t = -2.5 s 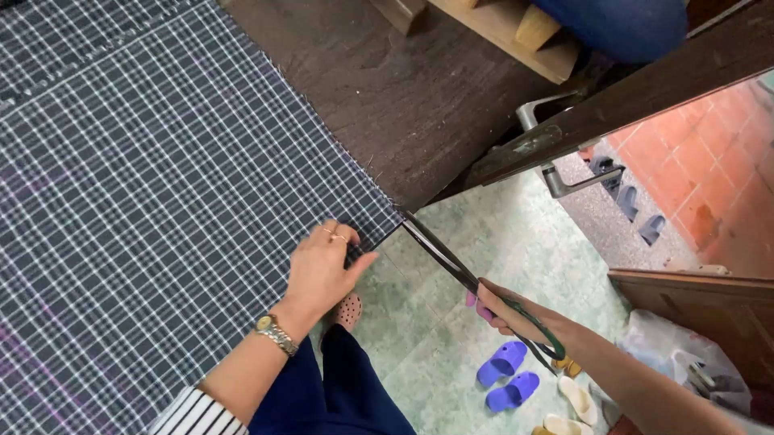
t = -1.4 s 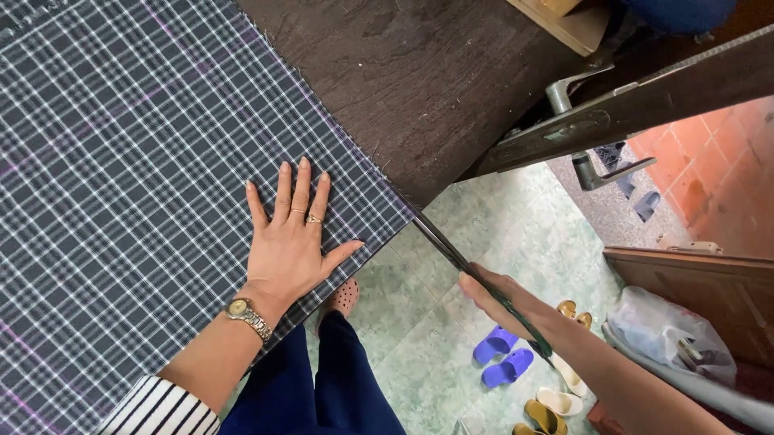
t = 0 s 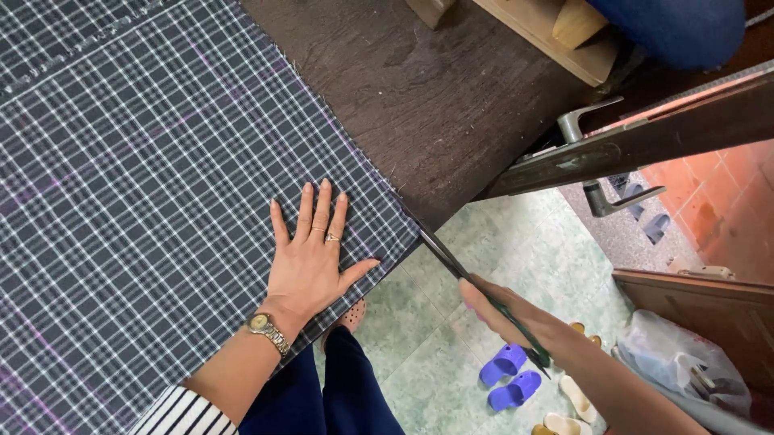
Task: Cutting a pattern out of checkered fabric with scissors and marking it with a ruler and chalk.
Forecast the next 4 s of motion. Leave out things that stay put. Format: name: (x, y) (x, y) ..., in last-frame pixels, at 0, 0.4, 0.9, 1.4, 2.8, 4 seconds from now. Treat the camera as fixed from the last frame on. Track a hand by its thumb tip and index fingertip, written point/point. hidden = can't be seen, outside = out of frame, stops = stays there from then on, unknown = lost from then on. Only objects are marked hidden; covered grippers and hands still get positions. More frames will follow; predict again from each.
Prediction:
large green-handled scissors: (472, 282) (460, 268) (456, 266) (454, 260) (433, 240) (408, 215)
pink tailor's chalk: hidden (452, 288) hidden hidden hidden (418, 250)
right hand: (479, 305)/(470, 275) (446, 265)/(447, 263) (443, 267)/(470, 291) (443, 269)/(468, 293) (417, 238)/(446, 265) (396, 210)/(385, 236)

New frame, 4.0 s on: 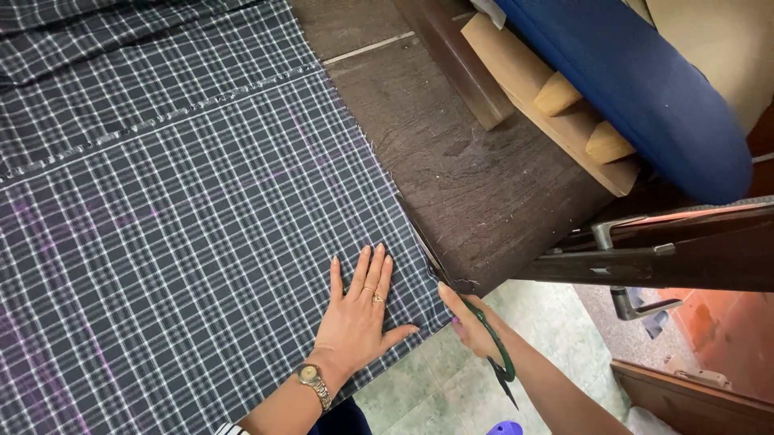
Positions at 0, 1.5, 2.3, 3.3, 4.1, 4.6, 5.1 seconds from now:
large green-handled scissors: (449, 286) (439, 266) (420, 243) (409, 219) (469, 168) (485, 107) (452, 87)
pink tailor's chalk: (455, 321) (442, 299) hidden (410, 246) (472, 194) (468, 143) (465, 99)
left hand: (419, 330)/(390, 257) (419, 334)/(390, 261) (418, 334)/(387, 262) (419, 332)/(390, 260) (423, 323)/(392, 255) (399, 223)/(377, 189) (394, 199)/(364, 165)
right hand: (442, 282)/(423, 301) (429, 265)/(444, 307) (402, 236)/(397, 266) (392, 208)/(423, 251) (461, 168)/(480, 208) (487, 114)/(487, 106) (450, 94)/(480, 104)

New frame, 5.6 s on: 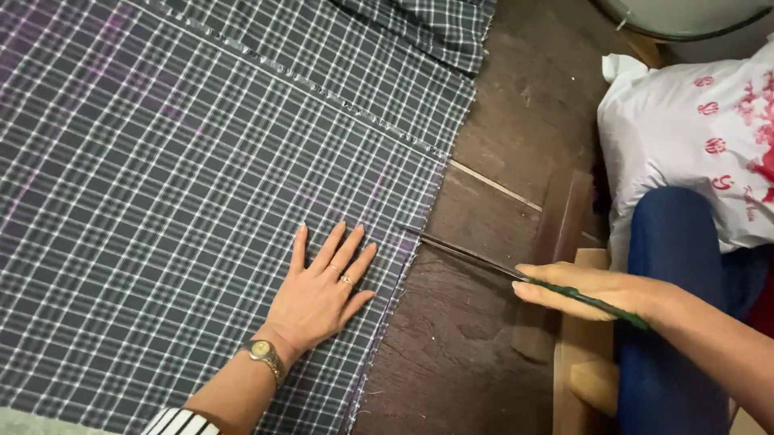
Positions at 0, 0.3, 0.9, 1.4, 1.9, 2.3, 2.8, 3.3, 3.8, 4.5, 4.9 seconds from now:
large green-handled scissors: (520, 278) (513, 274) (511, 273) (514, 274) (514, 277) (502, 277) (480, 271) (481, 279) (447, 262) (443, 261) (414, 243)
left hand: (375, 295)/(377, 245) (375, 295)/(377, 243) (375, 294)/(378, 243) (375, 293)/(377, 243) (374, 294)/(377, 244) (376, 295)/(368, 242) (376, 293)/(363, 248) (376, 296)/(365, 248) (318, 305)/(317, 245) (320, 309)/(322, 253) (319, 313)/(321, 257)
right hand: (521, 292)/(519, 269) (516, 292)/(512, 267) (500, 289)/(525, 302) (509, 293)/(512, 266) (500, 290)/(535, 296) (497, 294)/(501, 270) (468, 271)/(493, 298) (472, 291)/(472, 304) (440, 274)/(450, 254) (429, 270)/(470, 273) (402, 251)/(419, 236)

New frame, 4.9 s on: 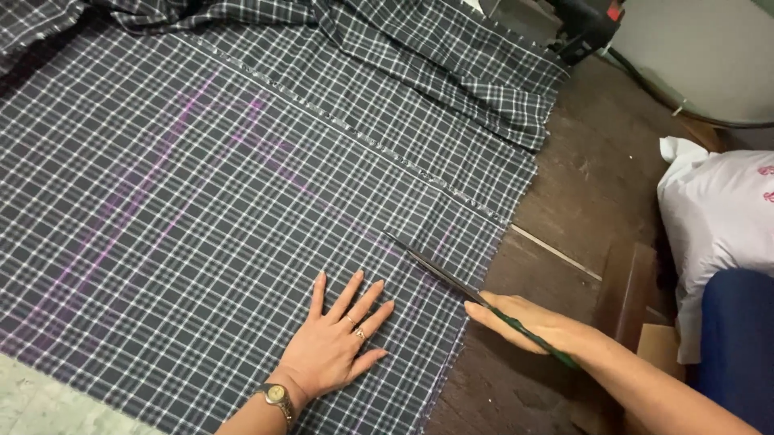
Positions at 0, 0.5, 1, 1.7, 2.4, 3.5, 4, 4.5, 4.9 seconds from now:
large green-handled scissors: (479, 300) (478, 301) (454, 279) (458, 286) (423, 259) (403, 250) (397, 242) (374, 232) (370, 235)
left hand: (388, 357)/(395, 304) (389, 357)/(394, 303) (389, 357)/(394, 303) (370, 337)/(371, 280) (282, 213)/(257, 155) (278, 215)/(253, 156) (274, 213)/(244, 152) stops
right hand: (471, 306)/(481, 293) (467, 311)/(499, 318) (440, 285)/(458, 273) (443, 296)/(467, 281) (408, 257)/(432, 259) (390, 256)/(413, 284) (378, 250)/(407, 244) (342, 231)/(364, 253) (352, 227)/(380, 260)

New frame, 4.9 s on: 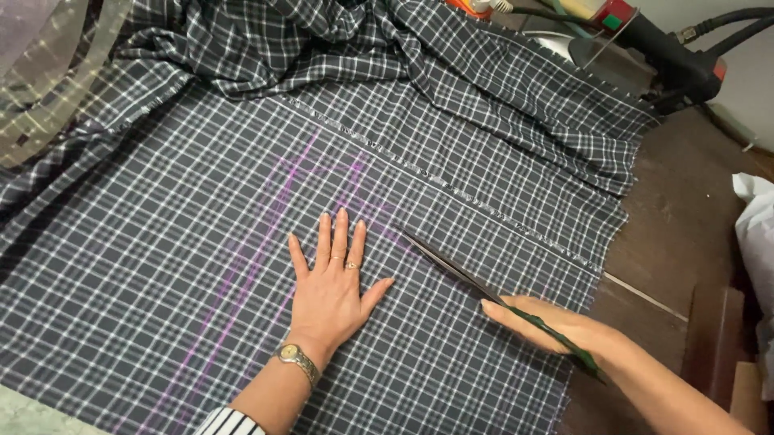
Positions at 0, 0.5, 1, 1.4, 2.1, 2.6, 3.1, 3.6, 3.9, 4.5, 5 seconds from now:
large green-handled scissors: (496, 300) (465, 288) (473, 291) (469, 295) (446, 281) (422, 280) (407, 288) (375, 278) (365, 273) (357, 258) (389, 271)
left hand: (392, 280)/(363, 222) (390, 276)/(360, 219) (363, 216)/(360, 163) (360, 214)/(358, 160) (359, 213)/(356, 156) (358, 214)/(353, 156) (357, 212)/(353, 154) (348, 207)/(348, 156) stops
right hand: (486, 297)/(500, 321) (443, 285)/(459, 318) (457, 292)/(468, 321) (453, 299)/(461, 327) (427, 284)/(454, 311) (400, 280)/(421, 314) (391, 282)/(408, 316) (357, 267)/(365, 307) (349, 260)/(357, 304) (342, 240)/(343, 287) (374, 267)/(372, 307)

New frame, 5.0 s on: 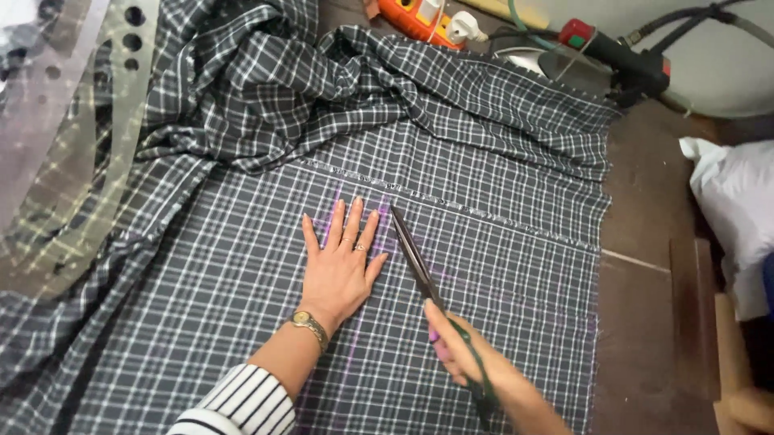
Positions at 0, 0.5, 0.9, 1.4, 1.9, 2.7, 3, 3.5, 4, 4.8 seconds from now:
large green-handled scissors: (438, 307) (491, 223) (469, 173) (464, 165) (465, 168) (449, 176) (438, 182) (437, 183) (441, 202) (425, 234)
pink tailor's chalk: (433, 335) (493, 238) hidden hidden hidden hidden hidden hidden hidden hidden
left hand: (386, 256)/(376, 211) (425, 277)/(398, 232) (428, 273)/(393, 225) (429, 273)/(392, 226) (427, 273)/(391, 227) (428, 275)/(392, 230) (428, 275)/(392, 229) (427, 278)/(391, 233) (427, 277)/(391, 232) (424, 282)/(386, 246)
right hand: (426, 307)/(431, 342) (482, 220)/(512, 243) (472, 185)/(496, 186) (464, 185)/(488, 171) (462, 186)/(486, 173) (453, 192)/(466, 193) (432, 190)/(450, 198) (435, 176)/(437, 200) (451, 215)/(437, 220) (414, 251)/(440, 253)

